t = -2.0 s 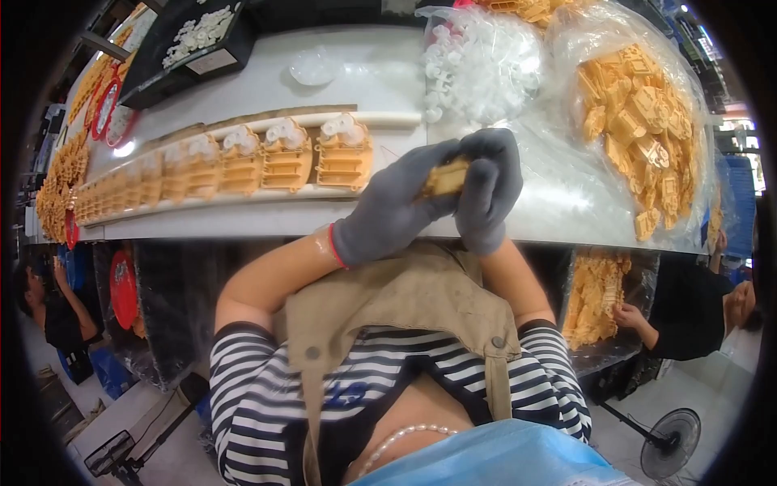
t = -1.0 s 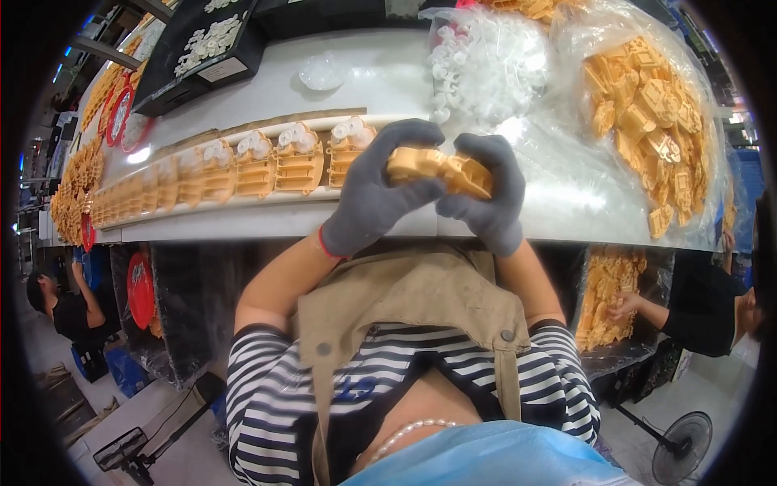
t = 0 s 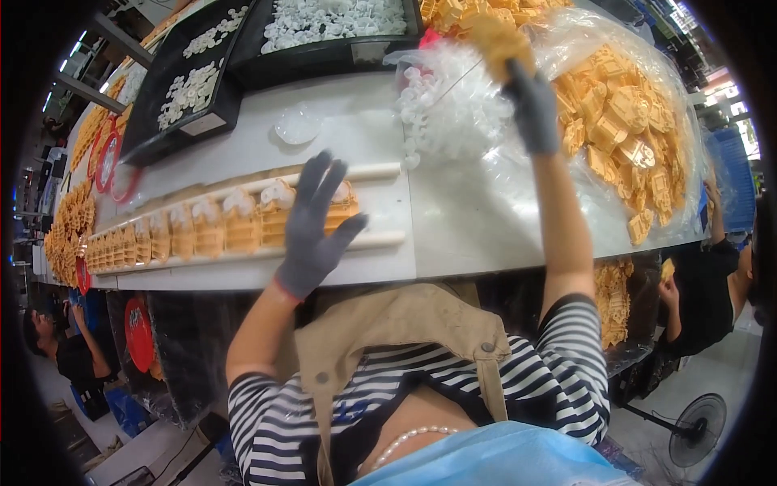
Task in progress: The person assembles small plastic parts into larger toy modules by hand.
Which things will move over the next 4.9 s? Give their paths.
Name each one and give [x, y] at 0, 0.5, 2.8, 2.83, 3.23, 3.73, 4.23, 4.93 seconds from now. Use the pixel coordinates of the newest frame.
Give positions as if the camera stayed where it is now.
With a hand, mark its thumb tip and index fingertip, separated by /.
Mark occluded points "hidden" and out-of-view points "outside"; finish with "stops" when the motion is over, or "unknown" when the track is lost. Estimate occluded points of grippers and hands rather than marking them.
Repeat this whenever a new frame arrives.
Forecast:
orange toy housing with white gears: [341, 204] [354, 206] [409, 220] [411, 221] [415, 209] [419, 241] [377, 207] [388, 240]
left hand: [368, 224]/[340, 162] [361, 233]/[356, 195] [428, 236]/[414, 191] [430, 236]/[417, 191] [429, 231]/[417, 177] [433, 254]/[428, 209] [371, 213]/[350, 163] [374, 240]/[374, 207]
right hand: [504, 69]/[503, 66] [567, 41]/[568, 39] [422, 172]/[426, 180] [424, 172]/[426, 182] [464, 158]/[433, 176] [480, 186]/[439, 204] [525, 169]/[439, 135] [383, 265]/[395, 215]

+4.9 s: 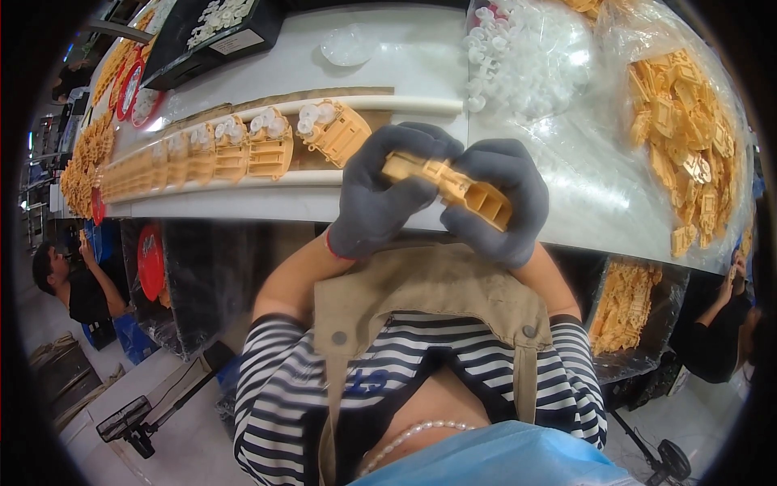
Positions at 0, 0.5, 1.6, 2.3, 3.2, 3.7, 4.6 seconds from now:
orange toy housing with white gears: [449, 188] [446, 173] [449, 174] [466, 137] [454, 112] hidden hidden
orange toy housing with white gears: [334, 131] [334, 131] [334, 131] [334, 131] [334, 131] [402, 136] [430, 135]
left hand: [431, 186]/[434, 147] [425, 174]/[432, 125] [433, 184]/[435, 143] [474, 166]/[448, 100] [453, 134]/[426, 74] [415, 164]/[401, 127] [429, 156]/[421, 128]
right hand: [434, 216]/[461, 160] [438, 198]/[453, 145] [440, 200]/[463, 147] [497, 133]/[497, 105] [463, 148]/[468, 107] outside [659, 126]/[653, 116]

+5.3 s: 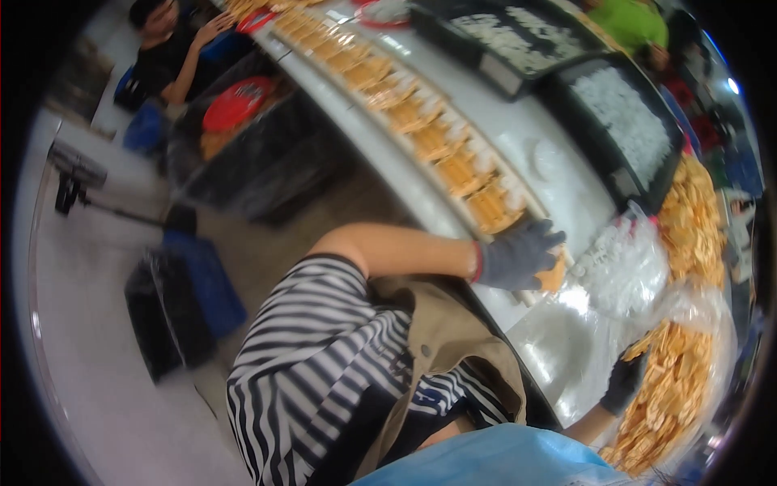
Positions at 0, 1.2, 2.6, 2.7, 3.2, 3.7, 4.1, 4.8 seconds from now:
orange toy housing with white gears: [546, 267] [541, 270] [584, 357] [585, 359] [593, 357] [595, 357] [595, 357] [684, 291]
orange plastic housing cover: hidden [543, 267] [581, 354] [581, 356] [587, 355] [591, 352] [591, 352] [680, 287]
left hand: [540, 280]/[549, 259] [534, 254]/[543, 230] [573, 367]/[588, 345] [573, 367]/[593, 344] [575, 367]/[602, 346] [590, 351]/[611, 334] [592, 352]/[602, 342] [582, 290]/[597, 256]
right hand: [640, 358]/[645, 341] [561, 267]/[563, 255] [609, 356]/[600, 351] [610, 356]/[599, 351] [631, 351]/[600, 346] [576, 360]/[605, 347] [591, 356]/[605, 351] [680, 298]/[683, 290]

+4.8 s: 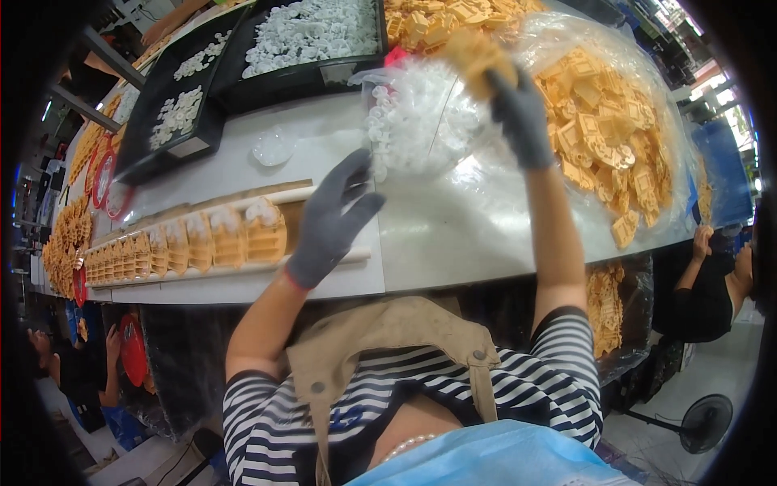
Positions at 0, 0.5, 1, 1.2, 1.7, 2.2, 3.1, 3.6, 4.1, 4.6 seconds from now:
orange toy housing with white gears: [265, 232] [265, 232] [295, 227] [303, 224] [308, 222] [327, 221] [335, 221] [329, 218] [342, 217] [329, 230]
orange toy housing with white gears: [227, 238] hidden hidden hidden hidden hidden hidden hidden [272, 217] [247, 223]
orange plastic housing cover: hidden hidden hidden hidden hidden [569, 194] [526, 204] [516, 200] [450, 209] [337, 222]
left hand: [375, 198]/[361, 156] [270, 237]/[232, 209] [292, 236]/[261, 203] [299, 231]/[266, 200] [317, 236]/[288, 197] [336, 236]/[319, 194] [335, 236]/[328, 195] [328, 234]/[324, 193] [357, 235]/[324, 187] [325, 240]/[287, 197]
right hand: [485, 70]/[489, 59] [547, 9]/[538, 6] [593, 163]/[594, 162] [567, 162]/[584, 163] [579, 177]/[582, 167] [591, 205]/[594, 192] [530, 210]/[539, 201] [520, 211]/[528, 199] [465, 218]/[462, 204] [356, 226]/[360, 194]

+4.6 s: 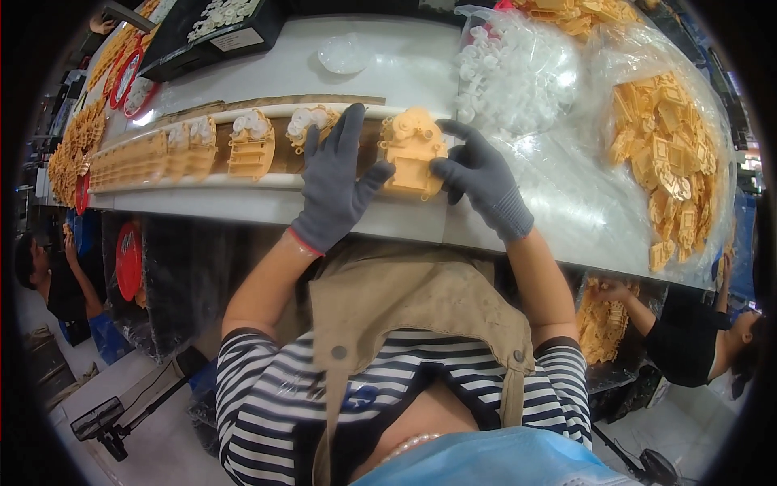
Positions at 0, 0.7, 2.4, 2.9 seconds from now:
orange toy housing with white gears: [408, 158] [410, 154] [469, 148] [481, 187]
orange plastic housing cover: [412, 152] [413, 149] [469, 145] [481, 184]
left hand: [394, 169]/[358, 109] [410, 166]/[389, 127] [457, 139]/[447, 92] [467, 192]/[469, 150]
right hand: [434, 161]/[440, 128] [420, 154]/[436, 120] [492, 187]/[489, 122] [472, 221]/[498, 144]

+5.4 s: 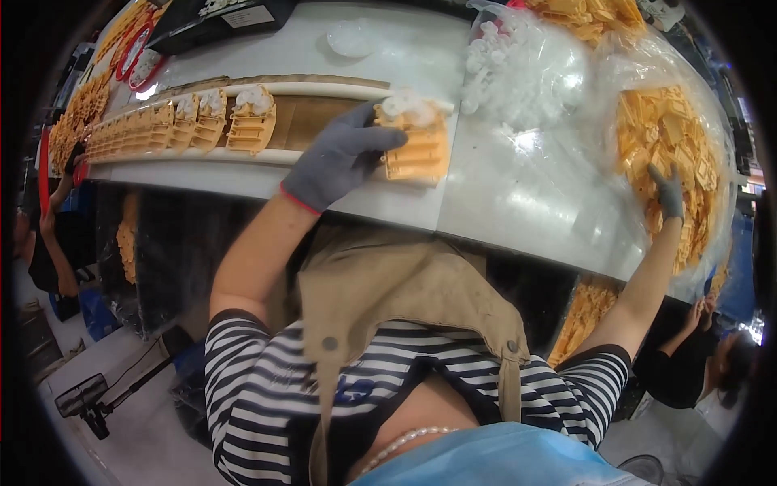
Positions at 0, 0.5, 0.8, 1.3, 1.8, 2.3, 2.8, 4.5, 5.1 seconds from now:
orange toy housing with white gears: [412, 140] [454, 166] [457, 166] [467, 167] [469, 174] [495, 191] [507, 187] hidden hidden
orange toy housing with white gears: [250, 120] [250, 120] [250, 120] [250, 120] [250, 120] [250, 120] [250, 120] [270, 110] [269, 111]
orange toy housing with white gears: [209, 120] [209, 120] [209, 120] [209, 120] [209, 120] [209, 120] [209, 120] [234, 112] [250, 105]
orange plastic housing cover: hidden [614, 163] [604, 165] [557, 164] [469, 168] [490, 185] [494, 181] hidden hidden
left hand: [398, 132]/[407, 101] [428, 167]/[453, 147] [434, 152]/[460, 138] [451, 143]/[476, 134] [472, 152]/[478, 143] [498, 203]/[502, 161] [496, 183]/[499, 129] [283, 131]/[234, 94] [252, 110]/[218, 72]
right hand: [655, 168]/[669, 167] [608, 198]/[614, 190] [610, 177]/[636, 173] [570, 189]/[561, 192] [489, 192]/[487, 197] [534, 156]/[519, 161] [625, 209]/[573, 154] [638, 34]/[625, 21] [296, 137]/[282, 115]

